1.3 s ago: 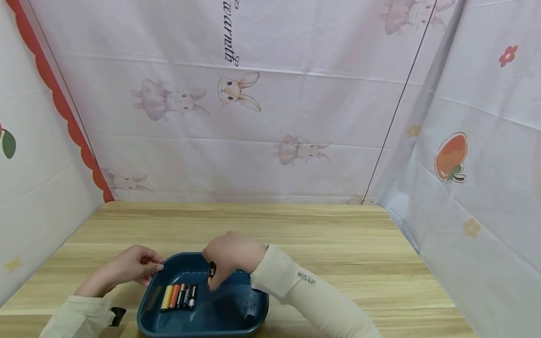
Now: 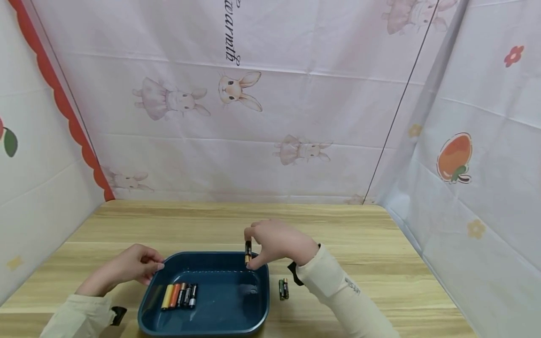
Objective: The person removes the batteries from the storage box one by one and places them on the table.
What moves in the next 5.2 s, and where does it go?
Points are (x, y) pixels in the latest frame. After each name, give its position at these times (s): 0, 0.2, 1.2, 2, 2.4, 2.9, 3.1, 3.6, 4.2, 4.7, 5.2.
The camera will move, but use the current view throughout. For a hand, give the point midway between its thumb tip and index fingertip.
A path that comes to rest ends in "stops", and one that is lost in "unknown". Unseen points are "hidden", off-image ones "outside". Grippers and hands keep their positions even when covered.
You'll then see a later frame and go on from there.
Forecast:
black and gold battery: (249, 252) (256, 252) (290, 269) (293, 282) (292, 284) (292, 283) (291, 284) (292, 283) (287, 276) stops
right hand: (244, 255) (251, 255) (289, 269) (290, 288) (289, 289) (288, 289) (289, 290) (288, 291) (284, 281) (263, 251) (236, 240)

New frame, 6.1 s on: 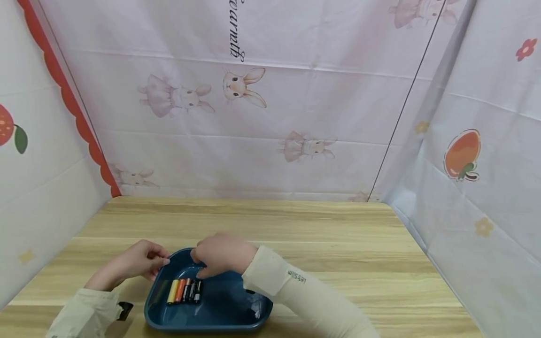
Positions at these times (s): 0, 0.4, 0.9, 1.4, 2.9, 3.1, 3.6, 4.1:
black and silver battery: (199, 292) (199, 292) (196, 293) (195, 294) hidden (211, 288) (226, 271) (244, 254)
right hand: (196, 272) (195, 285) (193, 294) (192, 296) (209, 293) (212, 290) (221, 270) (240, 257)

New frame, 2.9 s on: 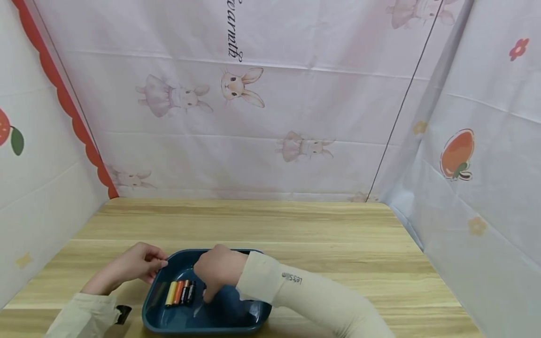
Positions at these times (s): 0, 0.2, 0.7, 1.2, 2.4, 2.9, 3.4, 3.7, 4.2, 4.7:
black and silver battery: hidden (208, 287) (222, 270) (240, 254) (287, 251) (298, 264) (300, 277) stops
right hand: (206, 292) (209, 289) (218, 269) (237, 257) (285, 254) (298, 265) (299, 280) stops

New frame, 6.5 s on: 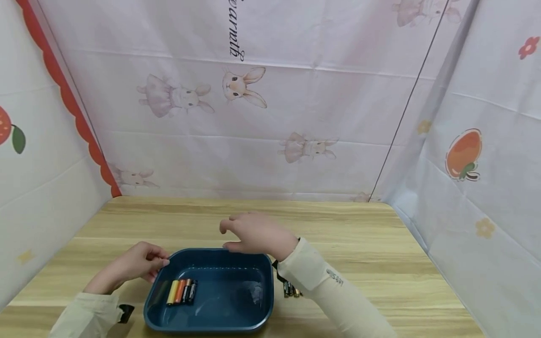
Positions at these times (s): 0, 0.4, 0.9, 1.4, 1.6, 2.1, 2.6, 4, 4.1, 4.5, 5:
black battery: (192, 292) (192, 292) (192, 292) (192, 292) hidden hidden hidden (210, 276) (211, 274) (216, 258) (239, 259)
right hand: (220, 242) (201, 248) (189, 266) (188, 289) (186, 296) (185, 297) (184, 297) (202, 280) (203, 277) (213, 264) (234, 263)

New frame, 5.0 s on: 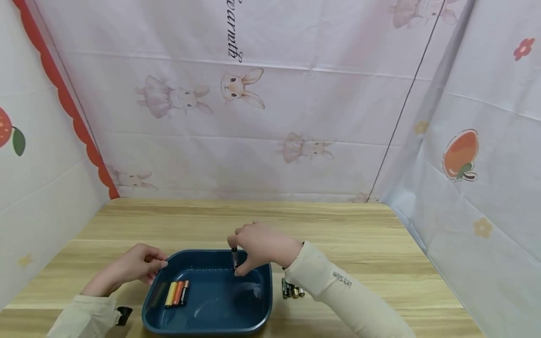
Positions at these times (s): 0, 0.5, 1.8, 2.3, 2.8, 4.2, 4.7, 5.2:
black battery: (235, 259) (254, 257) (292, 260) (306, 267) (311, 279) stops
right hand: (232, 263) (250, 259) (288, 261) (303, 268) (306, 281) stops

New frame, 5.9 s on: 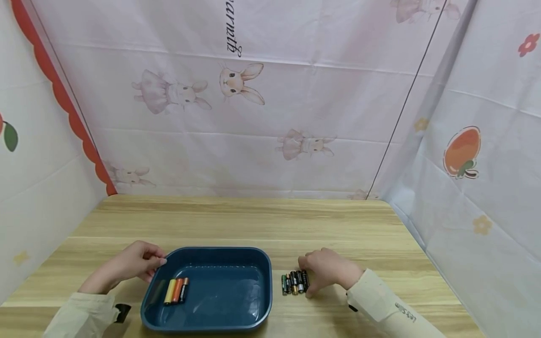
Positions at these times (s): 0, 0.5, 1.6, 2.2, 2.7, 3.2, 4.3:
right hand: (301, 283) (302, 284) (246, 250) (203, 259) (185, 282) (177, 298) (178, 304)

